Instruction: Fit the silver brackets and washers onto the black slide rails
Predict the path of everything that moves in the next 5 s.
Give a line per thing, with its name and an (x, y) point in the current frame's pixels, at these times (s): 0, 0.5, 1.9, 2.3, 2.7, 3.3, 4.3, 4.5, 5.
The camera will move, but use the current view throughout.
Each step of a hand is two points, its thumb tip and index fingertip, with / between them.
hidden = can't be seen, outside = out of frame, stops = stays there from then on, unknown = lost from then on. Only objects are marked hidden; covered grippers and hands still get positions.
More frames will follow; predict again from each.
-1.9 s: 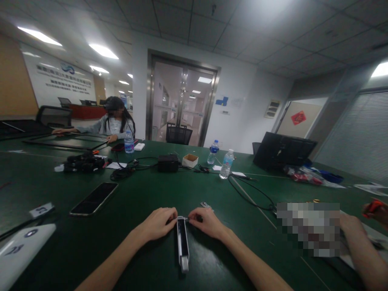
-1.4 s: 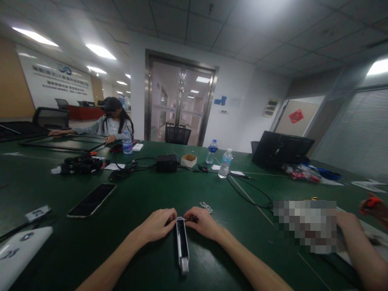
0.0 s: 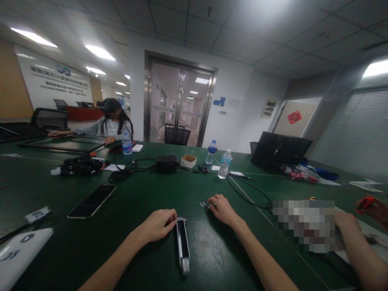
right hand: (212, 205)/(208, 203) (211, 207)/(208, 208) (208, 215)/(208, 216) (191, 222)/(190, 222) (187, 224)/(187, 220) (188, 224)/(188, 221) (212, 207)/(207, 207) (211, 207)/(208, 208) (208, 208)/(206, 209)

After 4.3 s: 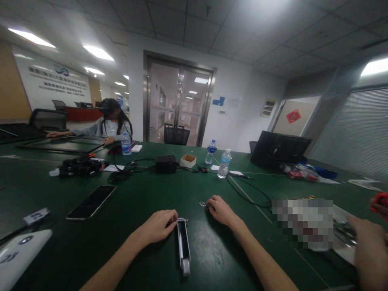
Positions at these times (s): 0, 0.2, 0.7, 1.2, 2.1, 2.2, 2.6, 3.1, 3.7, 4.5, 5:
right hand: (212, 207)/(207, 207) (211, 207)/(207, 208) (207, 208)/(206, 209) (199, 212)/(198, 214) (191, 224)/(190, 223) (191, 224)/(189, 222) (188, 224)/(187, 221) (189, 224)/(187, 222) (192, 222)/(190, 218) (211, 208)/(206, 208) (215, 210)/(211, 210)

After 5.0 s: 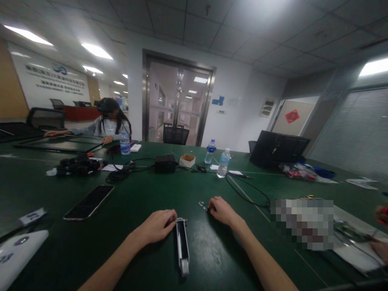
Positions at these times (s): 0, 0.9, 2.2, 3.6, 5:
right hand: (214, 210)/(210, 209) (193, 218)/(192, 219) (187, 224)/(186, 221) (188, 224)/(186, 220) (213, 209)/(209, 209)

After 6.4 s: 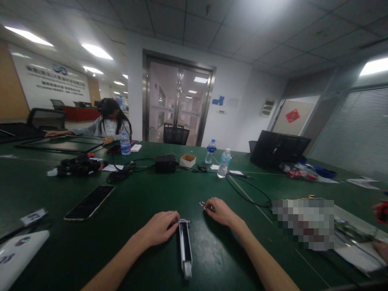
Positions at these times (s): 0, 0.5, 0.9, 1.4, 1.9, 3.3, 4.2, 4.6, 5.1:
left hand: (177, 225)/(179, 225) (177, 225)/(179, 225) (178, 225)/(179, 225) (178, 225)/(179, 225) (178, 225)/(179, 225) (179, 224)/(183, 223) (171, 221)/(173, 218) (170, 224)/(172, 224) (175, 226)/(176, 225)
right hand: (208, 210)/(206, 210) (212, 211)/(208, 211) (211, 213)/(209, 213) (207, 214)/(207, 213) (197, 218)/(194, 217) (184, 220)/(186, 220) (191, 216)/(192, 218) (195, 220)/(193, 223) (195, 222)/(193, 224)

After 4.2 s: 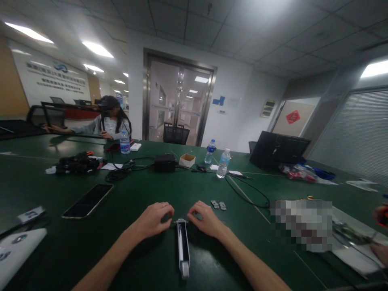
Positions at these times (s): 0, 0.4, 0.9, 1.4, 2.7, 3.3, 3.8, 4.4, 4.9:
left hand: (169, 220)/(172, 218) (168, 224)/(170, 223) (173, 225)/(174, 224) (174, 225)/(174, 223) (174, 225)/(175, 223) (176, 221)/(178, 219) (179, 220)/(182, 221) (174, 221)/(177, 221) (155, 229)/(159, 226)
right hand: (189, 216)/(190, 218) (193, 220)/(191, 222) (193, 222)/(191, 224) (198, 214)/(196, 216) (209, 209)/(208, 210) (188, 217)/(187, 217) (183, 219)/(184, 218) (184, 219)/(186, 218) (188, 217)/(188, 218)

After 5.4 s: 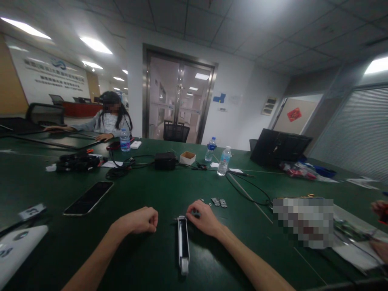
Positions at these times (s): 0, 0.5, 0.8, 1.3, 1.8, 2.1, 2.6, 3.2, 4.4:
left hand: (151, 230)/(154, 229) (151, 228)/(154, 226) (155, 228)/(158, 226) (170, 220)/(172, 222) (172, 221)/(174, 221) (174, 219)/(174, 219) (173, 222)/(176, 222) stops
right hand: (189, 214)/(188, 215) (188, 214)/(188, 216) (188, 214)/(188, 216) (190, 215)/(191, 219) (192, 220)/(191, 223) stops

